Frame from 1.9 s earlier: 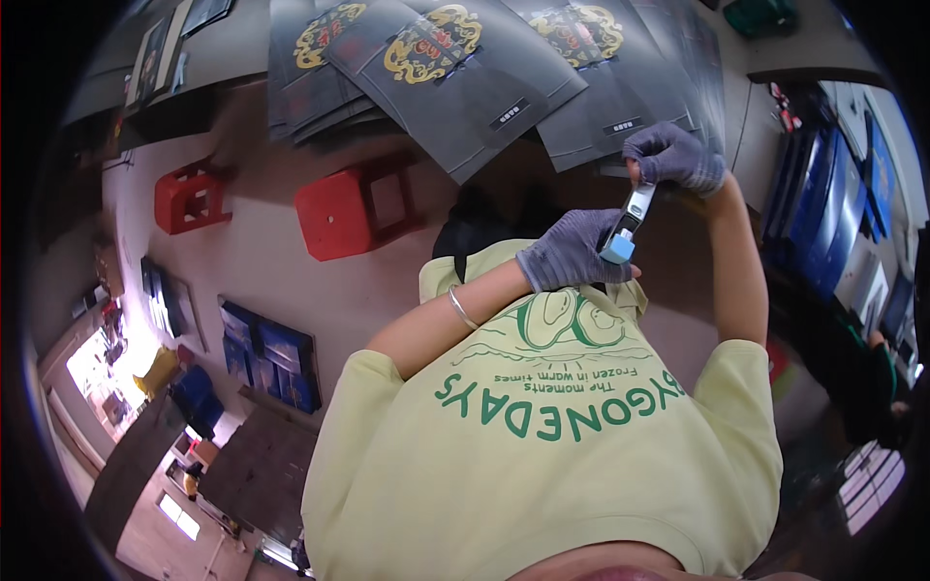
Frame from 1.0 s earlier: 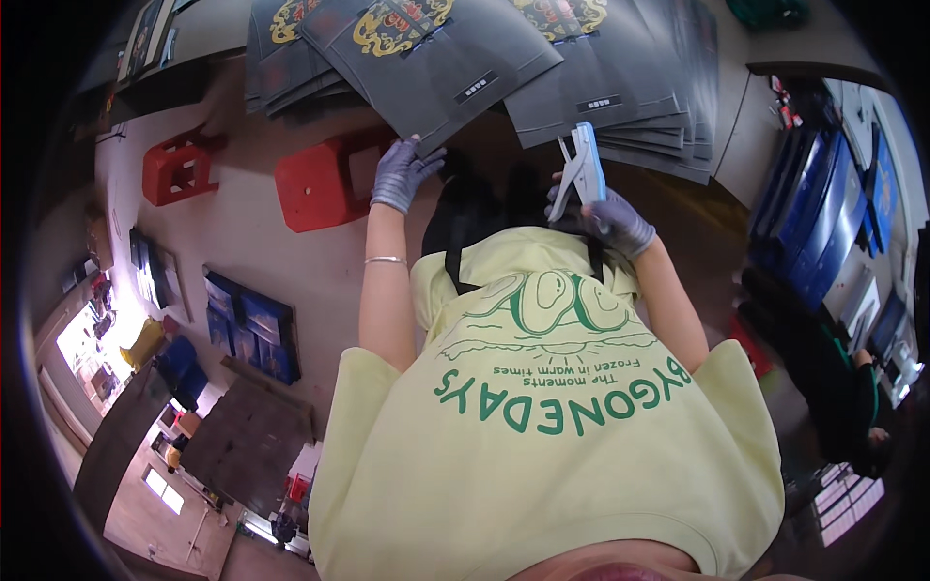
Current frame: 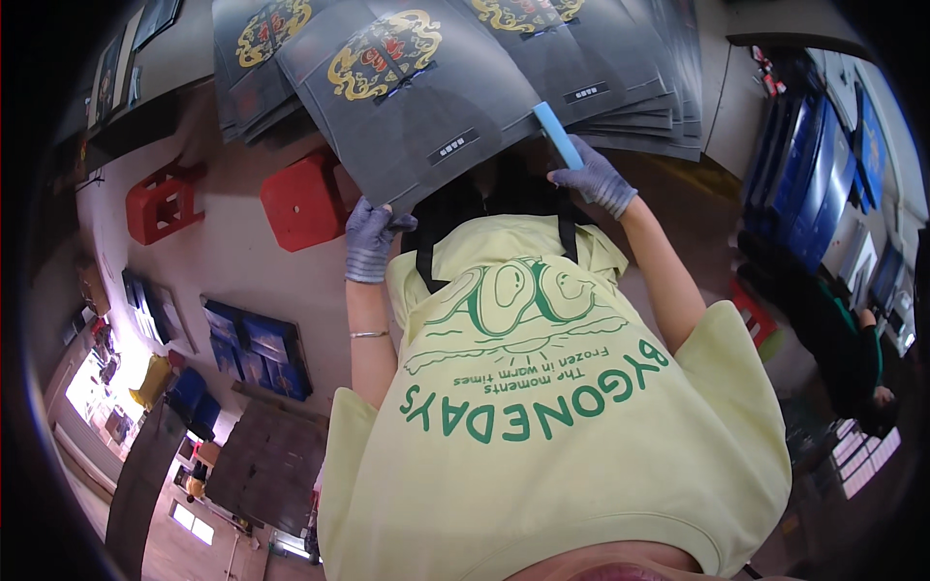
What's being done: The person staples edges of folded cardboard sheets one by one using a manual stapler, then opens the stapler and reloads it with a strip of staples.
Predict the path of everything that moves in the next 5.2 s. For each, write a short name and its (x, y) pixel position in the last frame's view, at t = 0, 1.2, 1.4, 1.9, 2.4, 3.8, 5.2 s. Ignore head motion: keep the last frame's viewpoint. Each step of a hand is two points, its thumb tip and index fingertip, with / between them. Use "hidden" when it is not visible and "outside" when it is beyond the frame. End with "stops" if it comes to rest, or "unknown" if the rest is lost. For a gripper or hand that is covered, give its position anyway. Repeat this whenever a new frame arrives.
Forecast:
light blue plier stapler: (558, 137) (644, 156) (588, 140) (548, 153) (450, 158) (563, 147) (636, 118)
gray cardboard sheet with gold emblem: (405, 83) (545, 9) (545, 9) (545, 9) (545, 9) (545, 9) hidden
gray cardboard sheet with gold emblem: (267, 36) (279, 27) (276, 24) (289, 34) (345, 75) (434, 83) (479, 19)
left hand: (387, 206)/(391, 187) (262, 113)/(247, 128) (263, 117)/(258, 127) (289, 126)/(292, 130) (400, 161)/(398, 155) (408, 151)/(423, 145) (461, 107)/(462, 108)
right hand: (549, 176)/(550, 148) (626, 184)/(632, 167) (581, 175)/(583, 147) (545, 197)/(545, 169) (454, 196)/(453, 180) (551, 161)/(541, 157) (608, 132)/(614, 145)

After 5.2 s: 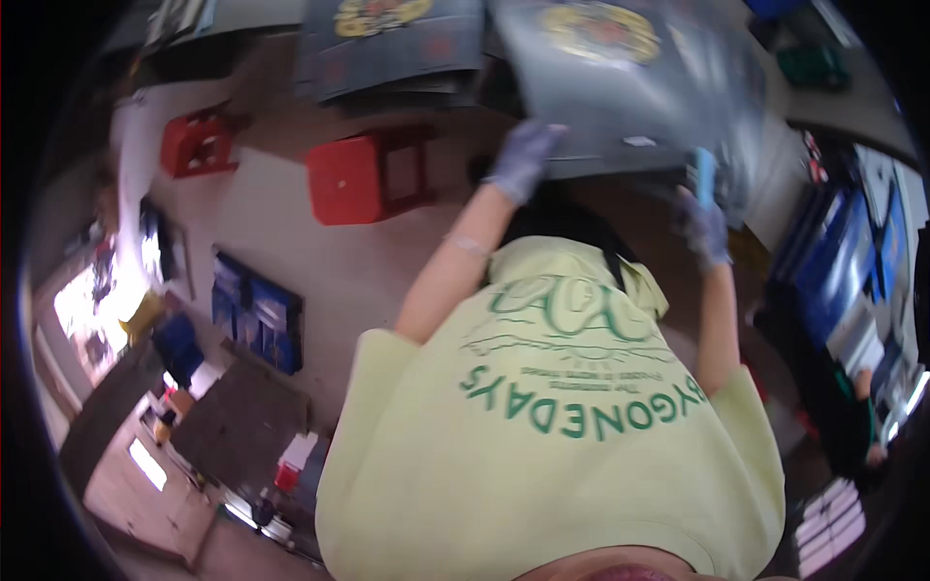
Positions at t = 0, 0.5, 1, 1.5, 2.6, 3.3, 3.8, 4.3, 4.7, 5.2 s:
light blue plier stapler: (703, 182) (736, 247) (606, 191) (563, 181) (676, 214) (624, 211) (706, 202) (758, 225) (690, 205) (590, 201)
gray cardboard sheet with gold emblem: (610, 61) (629, 54) (629, 54) (629, 54) hidden hidden hidden hidden hidden hidden
gray cardboard sheet with gold emblem: (387, 20) (384, 12) (484, 40) (528, 64) (627, 112) (642, 104) (633, 101) (652, 62) stops
gray cardboard sheet with gold emblem: hidden hidden hidden hidden (399, 9) (399, 9) (399, 9) (399, 9) (442, 7) (554, 57)
left hand: (559, 133)/(554, 133) (337, 82)/(311, 95) (480, 139)/(487, 144) (521, 169)/(530, 168) (522, 143)/(539, 145) (605, 182)/(601, 187) (574, 184)/(575, 182) (474, 89)/(459, 89) (389, 93)/(382, 102) (534, 160)/(535, 153)
right hand: (678, 189)/(679, 201) (723, 245)/(720, 246) (603, 231)/(603, 205) (558, 212)/(567, 217) (661, 222)/(654, 215) (608, 240)/(609, 235) (686, 216)/(684, 225) (735, 227)/(731, 233) (668, 221)/(670, 220) (580, 236)/(581, 224)

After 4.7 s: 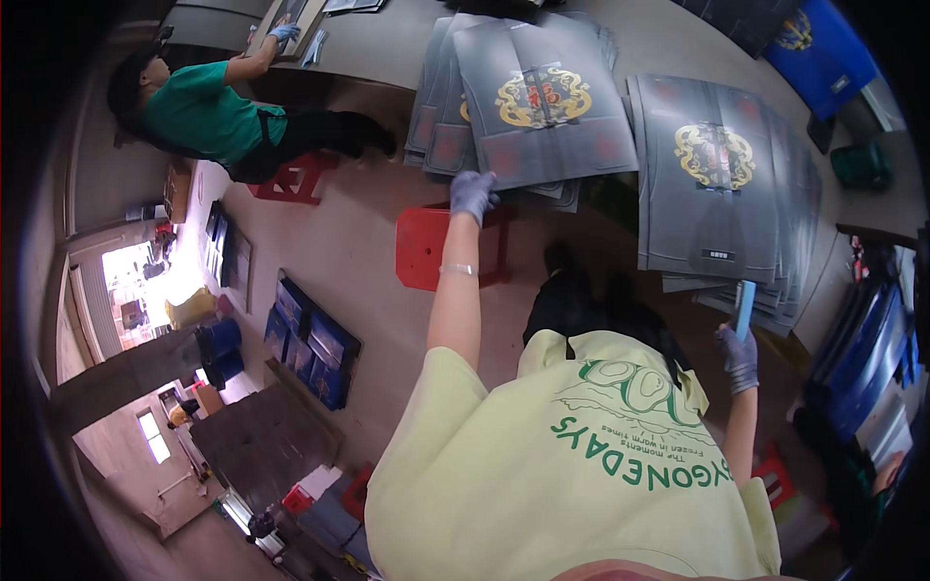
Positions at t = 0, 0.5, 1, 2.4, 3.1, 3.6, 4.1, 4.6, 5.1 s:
light blue plier stapler: (743, 311) (658, 307) (672, 298) (736, 323) (676, 334) (738, 311) (796, 323) (754, 331) (664, 313)
gray cardboard sheet with gold emblem: (543, 100) (643, 171) (653, 196) (665, 234) (682, 211) (685, 219) (723, 178) stops
gray cardboard sheet with gold emblem: (459, 110) (459, 110) (459, 110) (459, 110) (459, 110) (459, 110) (459, 110) (533, 108) (555, 144)
left hand: (488, 177)/(480, 183) (615, 266)/(616, 259) (610, 284)/(609, 277) (560, 214)/(566, 203) (652, 287)/(649, 278) (645, 293)/(643, 279) (637, 230)/(629, 229) (478, 166)/(458, 163) (554, 219)/(552, 215)
right hand: (722, 325)/(723, 324) (645, 338)/(647, 326) (661, 319)/(661, 323) (723, 331)/(719, 332) (661, 359)/(664, 351) (714, 324)/(712, 330) (776, 327)/(773, 334) (732, 339)/(733, 339) (651, 341)/(654, 332)

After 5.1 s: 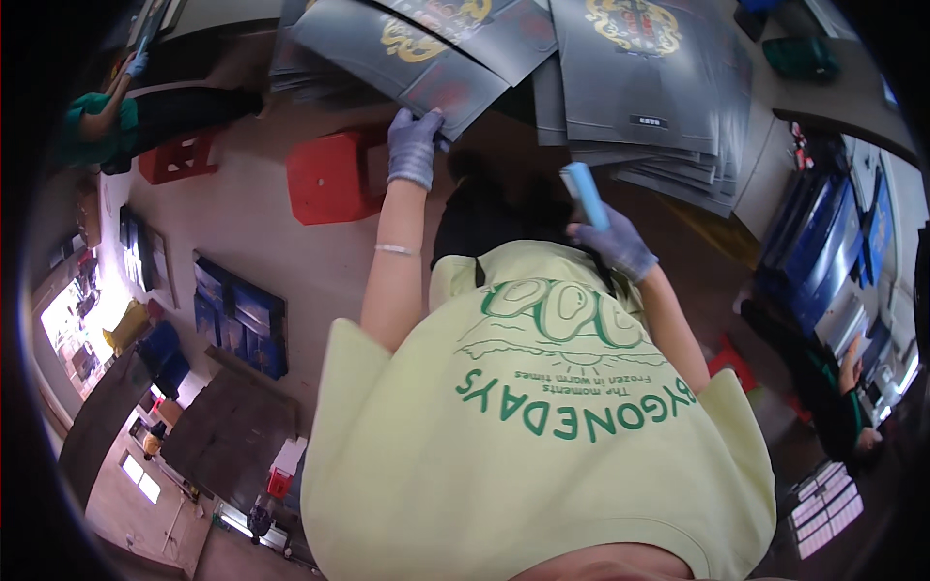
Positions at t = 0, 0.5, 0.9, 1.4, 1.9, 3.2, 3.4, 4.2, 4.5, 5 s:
light blue plier stapler: (584, 196) (508, 165) (539, 118) (674, 187) (663, 224) (689, 177) (686, 179) (710, 220) (688, 198) (558, 177)
gray cardboard sheet with gold emblem: (433, 32) (440, 56) (413, 79) (449, 65) (579, 117) (587, 69) (595, 61) (647, 56) stops
gray cardboard sheet with gold emblem: (335, 1) (335, 1) (335, 1) (335, 1) (335, 1) (335, 1) (335, 1) outside outside (510, 36)
left hand: (442, 111)/(439, 108) (454, 146)/(446, 138) (399, 176)/(399, 167) (447, 152)/(458, 140) (412, 103)/(465, 96) (542, 162)/(544, 152) (541, 154)/(542, 146) (300, 72)/(272, 77) (315, 71)/(289, 76) (483, 137)/(483, 133)
right hand: (574, 229)/(576, 219) (501, 201)/(507, 201) (520, 146)/(528, 156) (643, 207)/(641, 196) (648, 228)/(641, 230) (667, 189)/(666, 196) (669, 190)/(674, 204) (688, 231)/(692, 231) (665, 214)/(672, 209) (553, 212)/(554, 205)

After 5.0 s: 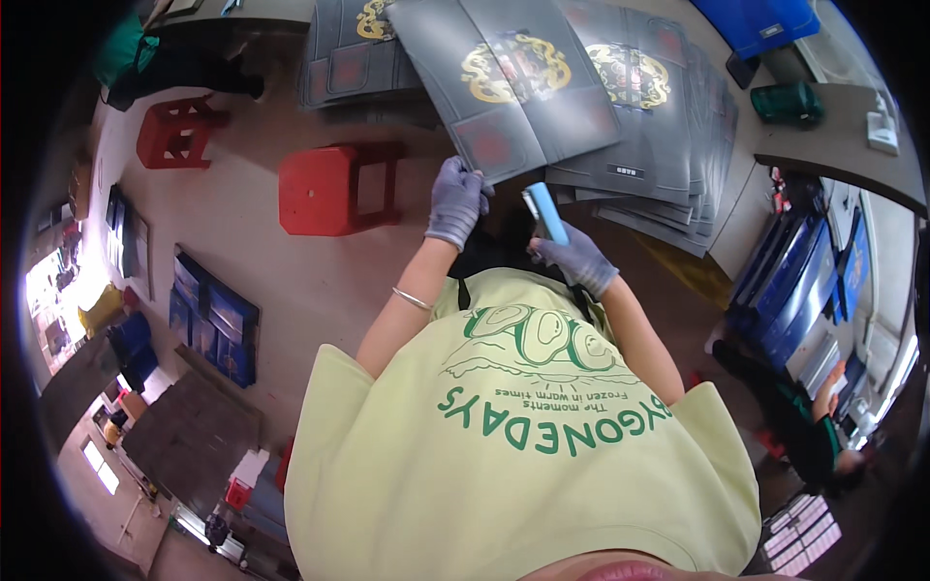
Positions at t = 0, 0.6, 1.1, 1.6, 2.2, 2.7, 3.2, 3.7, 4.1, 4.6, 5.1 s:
light blue plier stapler: (545, 214) (594, 193) (674, 261) (621, 233) (585, 239) (660, 235) (707, 269) (686, 241) (602, 240) (624, 248) (578, 216)
gray cardboard sheet with gold emblem: (514, 76) (523, 99) (530, 102) (579, 126) (593, 128) (591, 132) (641, 98) stops
gray cardboard sheet with gold emblem: (372, 26) (372, 26) (372, 26) (372, 26) (372, 26) (372, 26) (372, 26) (436, 34) (434, 34) (545, 65) (584, 96)
left hand: (478, 170)/(479, 166) (475, 206)/(474, 196) (475, 173)/(476, 177) (549, 191)/(550, 188) (566, 199)/(561, 188) (532, 196)/(533, 181) (496, 98)/(477, 96) (386, 116)/(373, 121) (404, 133)/(409, 126) (503, 168)/(507, 169) (543, 188)/(545, 194)
right hand: (537, 246)/(538, 240) (570, 213)/(568, 222) (651, 263)/(645, 257) (612, 240)/(601, 243) (570, 261)/(573, 264) (642, 244)/(642, 257) (687, 271)/(687, 276) (661, 256)/(666, 246) (590, 275)/(592, 254) (606, 280)/(604, 266) (564, 246)/(565, 241)

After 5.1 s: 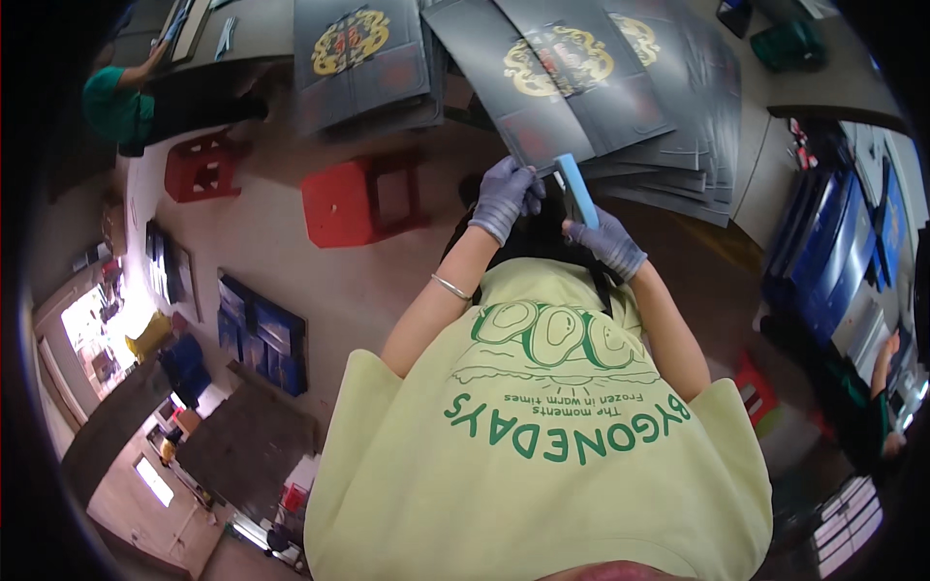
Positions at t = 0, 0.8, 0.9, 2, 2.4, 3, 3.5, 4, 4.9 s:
light blue plier stapler: (575, 192) (626, 234) (657, 230) (600, 215) (601, 205) (733, 225) (693, 254) (594, 223) (567, 208)
gray cardboard sheet with gold emblem: (558, 65) (502, 66) (511, 73) (584, 74) (581, 80) (608, 60) stops
gray cardboard sheet with gold emblem: (352, 45) (352, 45) (352, 45) (352, 45) (352, 45) (352, 45) (381, 44) (564, 75) (570, 85)
left hand: (531, 167)/(536, 173) (509, 170)/(512, 164) (489, 163)/(493, 158) (554, 165)/(554, 168) (552, 176)/(549, 176) (497, 123)/(484, 125) (350, 128)/(351, 132) (530, 170)/(536, 167) (532, 181)/(536, 179)
right hand: (563, 225)/(566, 219) (620, 264)/(627, 245) (638, 261)/(642, 245) (585, 251)/(589, 234) (595, 231)/(598, 232) (706, 233)/(707, 237) (667, 265)/(667, 265) (580, 254)/(585, 244) (556, 239)/(561, 243)

